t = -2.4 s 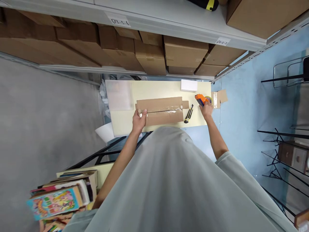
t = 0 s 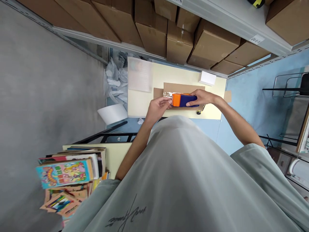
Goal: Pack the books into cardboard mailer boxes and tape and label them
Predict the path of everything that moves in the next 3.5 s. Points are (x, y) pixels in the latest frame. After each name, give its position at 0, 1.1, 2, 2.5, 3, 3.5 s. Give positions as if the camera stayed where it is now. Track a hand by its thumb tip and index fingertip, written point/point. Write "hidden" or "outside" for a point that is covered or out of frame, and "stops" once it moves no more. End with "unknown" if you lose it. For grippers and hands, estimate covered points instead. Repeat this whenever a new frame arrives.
left hand: (174, 101)/(171, 101) (173, 103)/(172, 102) (168, 103)/(168, 101) (170, 103)/(169, 103) (171, 104)/(170, 104) (167, 106)/(169, 104)

